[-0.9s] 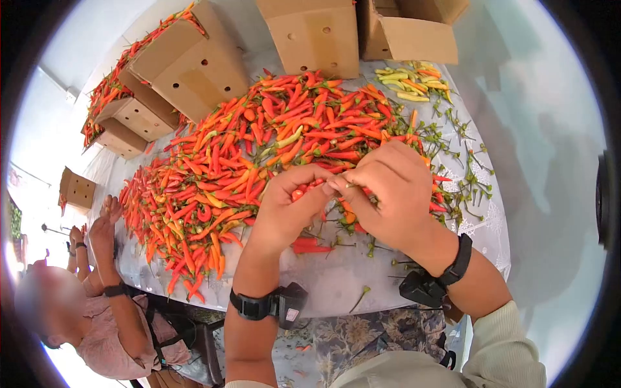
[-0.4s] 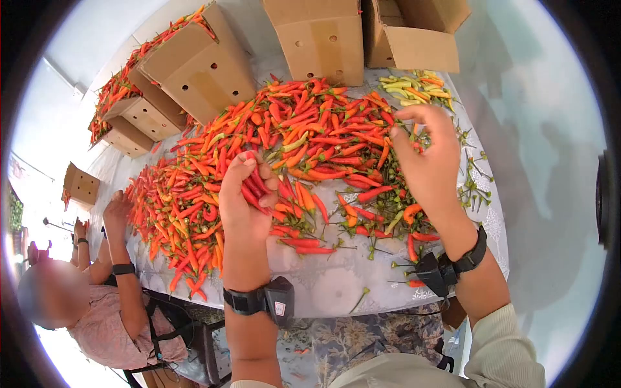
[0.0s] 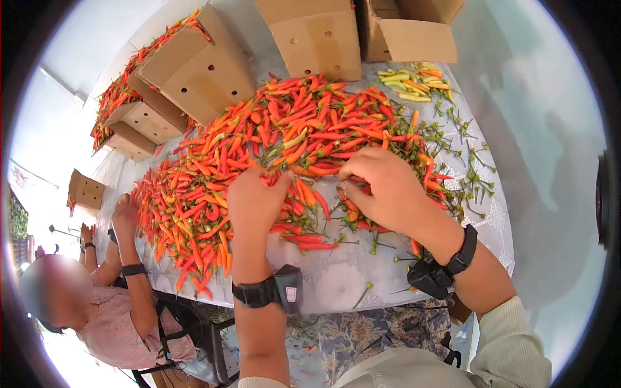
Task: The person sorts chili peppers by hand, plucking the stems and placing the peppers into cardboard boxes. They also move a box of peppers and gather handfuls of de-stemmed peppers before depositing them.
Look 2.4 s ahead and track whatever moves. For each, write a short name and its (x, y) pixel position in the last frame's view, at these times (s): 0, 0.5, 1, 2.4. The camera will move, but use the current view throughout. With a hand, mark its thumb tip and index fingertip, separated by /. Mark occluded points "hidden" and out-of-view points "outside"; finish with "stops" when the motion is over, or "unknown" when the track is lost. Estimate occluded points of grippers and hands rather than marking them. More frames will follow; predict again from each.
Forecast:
handful of red chili peppers: (268, 178) (286, 174) (277, 172) (248, 169)
left hand: (289, 179)/(266, 181) (311, 167)/(311, 161) (299, 159)/(300, 158) (262, 157)/(266, 156)
right hand: (351, 189)/(351, 181) (333, 195)/(342, 180) (338, 188)/(343, 173) (346, 179)/(345, 166)

